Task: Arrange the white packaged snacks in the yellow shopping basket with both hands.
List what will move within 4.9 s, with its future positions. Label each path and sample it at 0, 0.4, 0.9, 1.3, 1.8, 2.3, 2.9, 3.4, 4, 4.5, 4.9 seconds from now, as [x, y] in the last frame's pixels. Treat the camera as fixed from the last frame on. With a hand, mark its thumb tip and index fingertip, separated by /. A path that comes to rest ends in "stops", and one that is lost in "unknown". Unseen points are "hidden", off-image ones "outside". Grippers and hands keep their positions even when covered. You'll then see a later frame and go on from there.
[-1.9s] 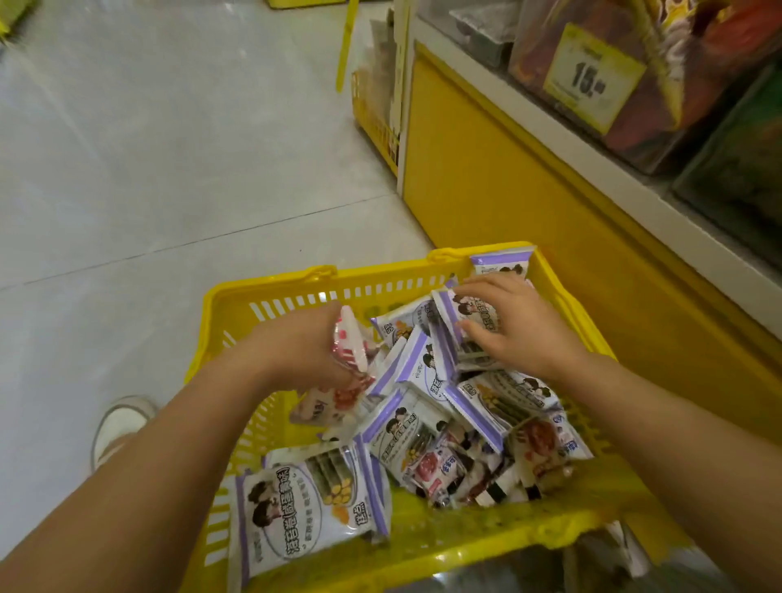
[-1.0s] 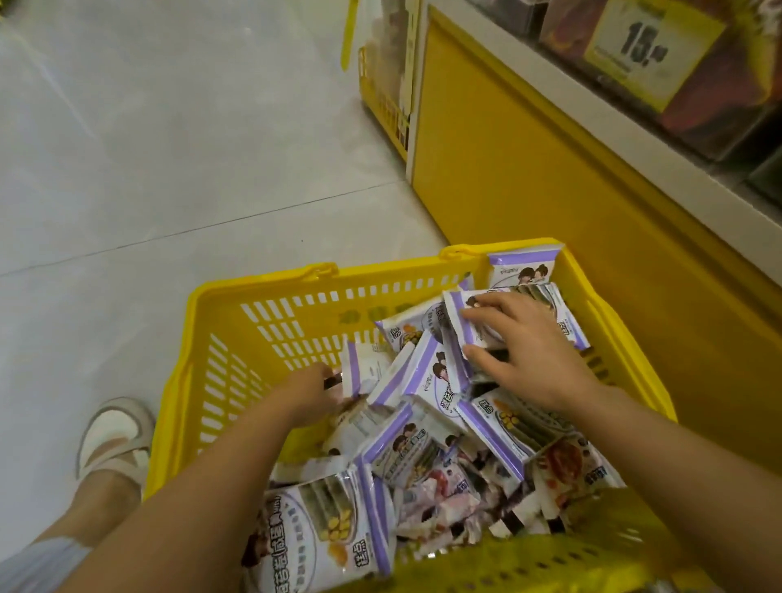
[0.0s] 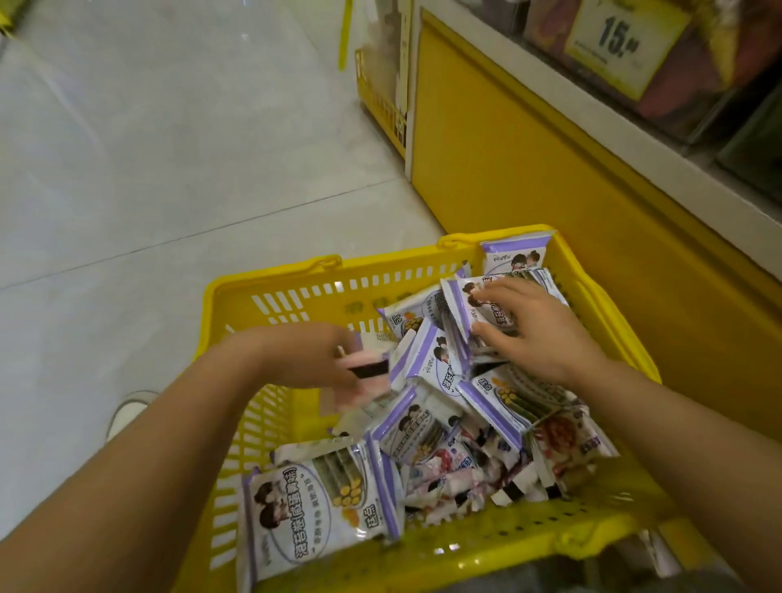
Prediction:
small pink snack packet with black stripe: [363, 373] [465, 438] stops
small pink snack packet: hidden hidden hidden hidden hidden [348, 397] [332, 384] [471, 433] [486, 491] stops
left hand: [365, 384]/[360, 369] [358, 392]/[348, 391] [354, 417]/[354, 404] [364, 396]/[355, 401] [369, 395]/[355, 397] [366, 391]/[343, 363] [339, 392]/[329, 367] [457, 460]/[470, 409] [434, 353]/[413, 329] [434, 342]/[425, 307] [485, 299]/[445, 308]
right hand: [473, 320]/[472, 291] [475, 331]/[474, 301] [464, 333]/[469, 308] [464, 333]/[470, 307] [463, 331]/[469, 308] [463, 332]/[467, 307] [461, 332]/[467, 305] [500, 316]/[498, 298] [501, 360]/[475, 283] [508, 356]/[483, 301] [515, 302]/[504, 271]

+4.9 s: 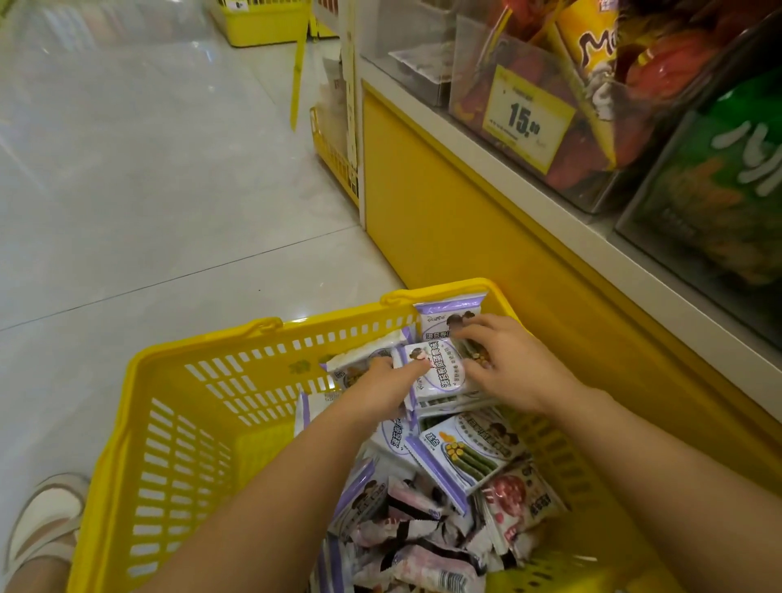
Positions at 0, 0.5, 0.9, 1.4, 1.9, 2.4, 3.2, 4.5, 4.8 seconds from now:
stack of white and purple snack packs: [442, 369] [444, 368] [459, 377] [339, 436] [212, 447] [258, 469] [286, 465] [288, 460] [294, 460]
white and purple seaweed snack pack: [315, 412] [315, 412] [315, 412] [315, 412] [315, 412] [315, 412] [315, 412] [344, 467] [357, 444]
left hand: [430, 354]/[396, 361] [442, 360]/[400, 355] [462, 374]/[429, 343] [312, 426]/[319, 326] [202, 445]/[213, 358] [234, 481]/[254, 423] [261, 487]/[286, 407] [265, 480]/[291, 402] [270, 485]/[290, 410]
right hand: [458, 357]/[447, 325] [464, 365]/[452, 324] [480, 382]/[453, 331] [340, 456]/[330, 395] [219, 481]/[239, 406] [277, 508]/[265, 430] [370, 476]/[392, 456] [342, 461]/[325, 428] [357, 418]/[342, 407]

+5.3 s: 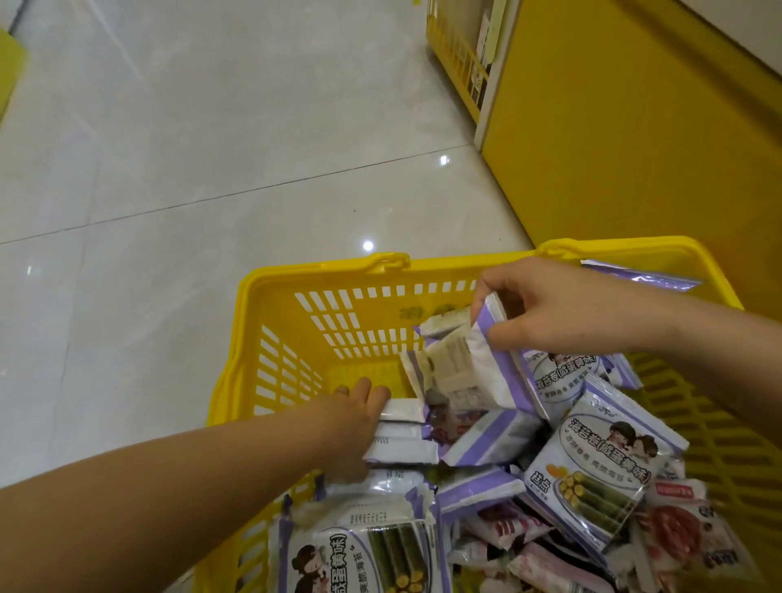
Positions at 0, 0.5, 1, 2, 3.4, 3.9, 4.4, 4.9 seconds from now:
stack of white and purple snack packs: [397, 434] [370, 421] [369, 440] [369, 440] [369, 440] hidden hidden hidden
white and purple seaweed snack pack: [499, 364] [352, 364] [381, 387] [386, 391] hidden hidden hidden hidden
white and purple seaweed snack pack: [489, 438] [489, 438] [489, 438] [344, 337] [370, 409] [369, 448] [360, 453] hidden
white and purple seaweed snack pack: [480, 492] [480, 492] [480, 492] [480, 492] [480, 492] [472, 493] [476, 375] [364, 449]
left hand: [370, 470]/[388, 391] [326, 437]/[331, 409] [341, 396]/[365, 361] [330, 431]/[367, 374] [315, 371]/[328, 353] [347, 425]/[380, 384] [323, 404]/[366, 378] [378, 436]/[382, 387]
right hand: [478, 332]/[474, 325] [393, 356]/[368, 351] [402, 381]/[389, 387] [365, 350]/[363, 317] [383, 379]/[371, 362] [481, 512]/[462, 464] [486, 361]/[483, 345] [449, 447]/[441, 422]

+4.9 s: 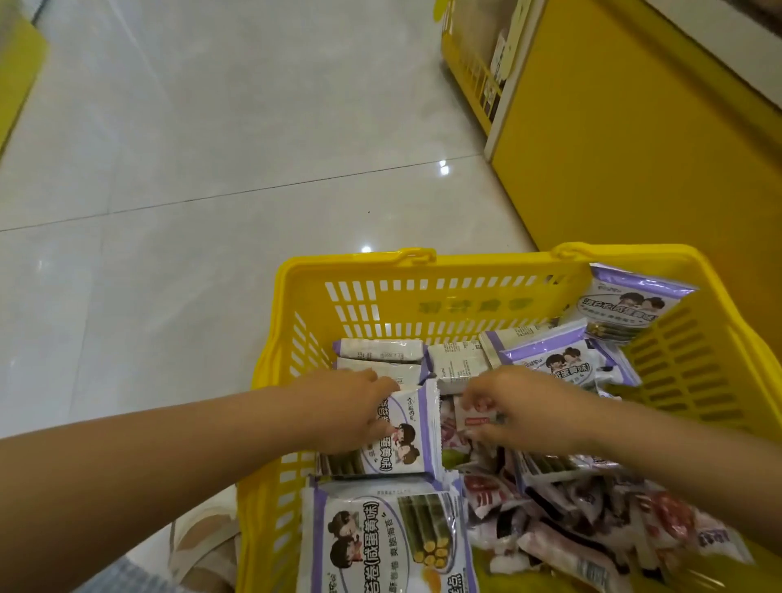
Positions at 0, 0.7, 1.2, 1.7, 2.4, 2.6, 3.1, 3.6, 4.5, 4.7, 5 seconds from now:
white and purple seaweed snack pack: [627, 304] [627, 304] [627, 304] [627, 304] [627, 304] [627, 304] [620, 303] [497, 317] [382, 338] [392, 365] [392, 365]
white and purple seaweed snack pack: [568, 459] [554, 371] [548, 394] [436, 323] [385, 350] [389, 353] [389, 353] [389, 353] hidden hidden hidden
white and purple seaweed snack pack: [553, 355] [553, 355] [553, 355] [553, 355] [553, 355] [553, 355] [553, 355] [553, 355] [526, 355] [539, 326] [422, 356]
left hand: [398, 420]/[400, 377] [400, 426]/[412, 376] [389, 422]/[403, 376] [373, 302]/[388, 292] [388, 396]/[430, 349] [401, 384]/[430, 342] [379, 388]/[396, 355] [377, 326]/[394, 302] [363, 379]/[397, 323] [357, 363]/[378, 318] [392, 332]/[396, 293]
right hand: [466, 432]/[457, 409] [505, 424]/[515, 332] [531, 402]/[518, 353] [432, 337]/[445, 276] [440, 359]/[435, 326] [562, 322]/[558, 285] [595, 314]/[612, 274] [518, 270]/[532, 245] [547, 372]/[524, 329] [555, 344]/[537, 307] [422, 336]/[397, 312]

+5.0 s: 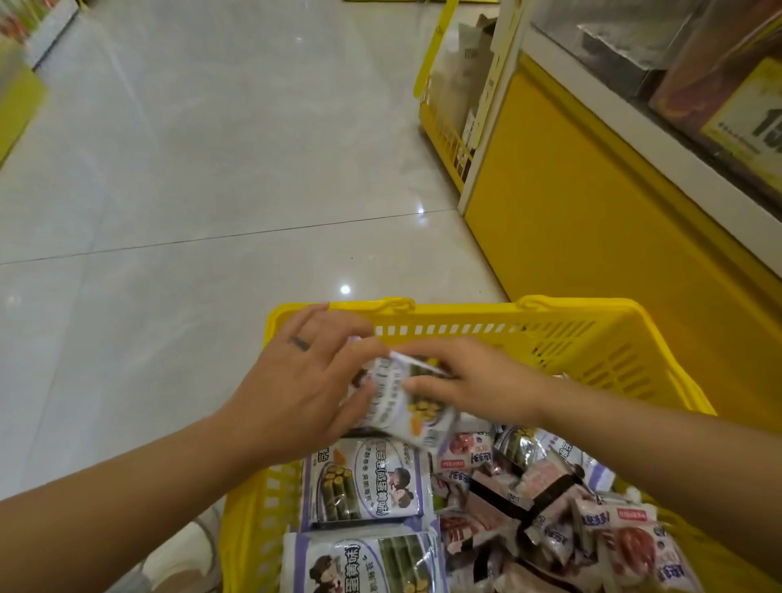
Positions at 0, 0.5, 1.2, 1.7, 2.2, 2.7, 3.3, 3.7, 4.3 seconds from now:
white and purple seaweed snack pack: [403, 399] [371, 373] stops
white and purple seaweed snack pack: [510, 397] [513, 401] [509, 410] [518, 418] [370, 476] [370, 476] [370, 476] [370, 476] hidden
white and purple seaweed snack pack: [451, 406] [451, 406] [451, 406] [451, 406] [451, 406] [455, 399] [457, 392] [505, 411] [376, 484]
white and purple seaweed snack pack: [556, 452] [556, 452] [556, 452] [556, 452] [556, 452] [556, 452] [556, 452] [556, 452] [528, 433]
left hand: [376, 376]/[379, 341] [347, 398]/[392, 349] [349, 401]/[390, 349] [376, 395]/[378, 370] [373, 406]/[376, 392] [373, 474]/[402, 376] [364, 471]/[398, 378] [386, 388]/[399, 349] [383, 471]/[418, 410]
right hand: [402, 380]/[379, 357] [523, 420]/[505, 381] [525, 446]/[501, 368] [529, 452]/[488, 393] [447, 455]/[444, 452] [461, 407]/[489, 382] [477, 391]/[468, 369] [521, 352]/[522, 373] [547, 451]/[540, 396]

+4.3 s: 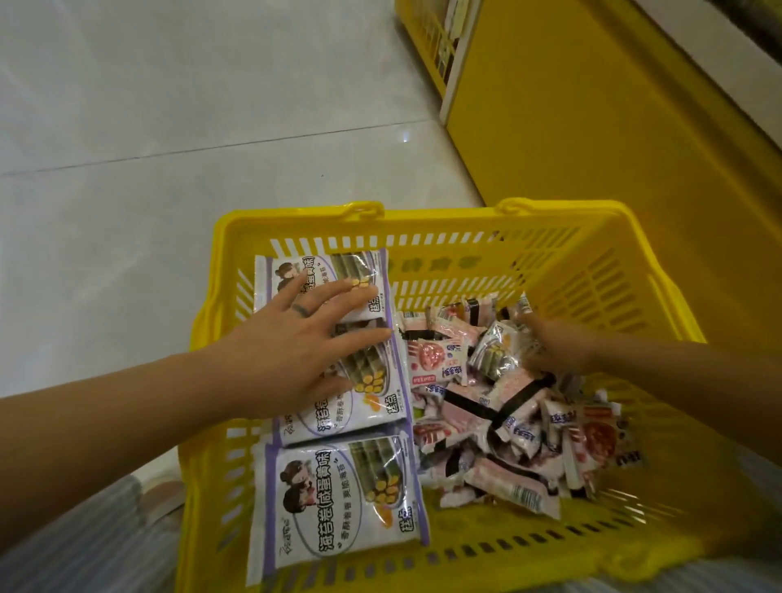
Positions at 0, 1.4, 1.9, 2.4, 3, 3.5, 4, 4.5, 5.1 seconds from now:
white and purple seaweed snack pack: [503, 346] [303, 280] [310, 289] stops
small pink snack packet: hidden hidden hidden hidden hidden [473, 442] [561, 288] [538, 285] [538, 285]
left hand: [353, 382]/[389, 322] [383, 345]/[414, 313] [448, 461]/[421, 421] [447, 458]/[473, 385] [480, 465]/[470, 402] [462, 440]/[483, 400] [576, 311]/[556, 258] [460, 342]/[444, 310] [464, 360]/[412, 344]
right hand: [521, 361]/[517, 311] [478, 482]/[438, 407] [499, 426]/[476, 392] [535, 348]/[518, 294] [614, 372]/[603, 335] [619, 365]/[610, 346] [619, 357]/[612, 337] [570, 354]/[561, 319] [513, 365]/[496, 318]

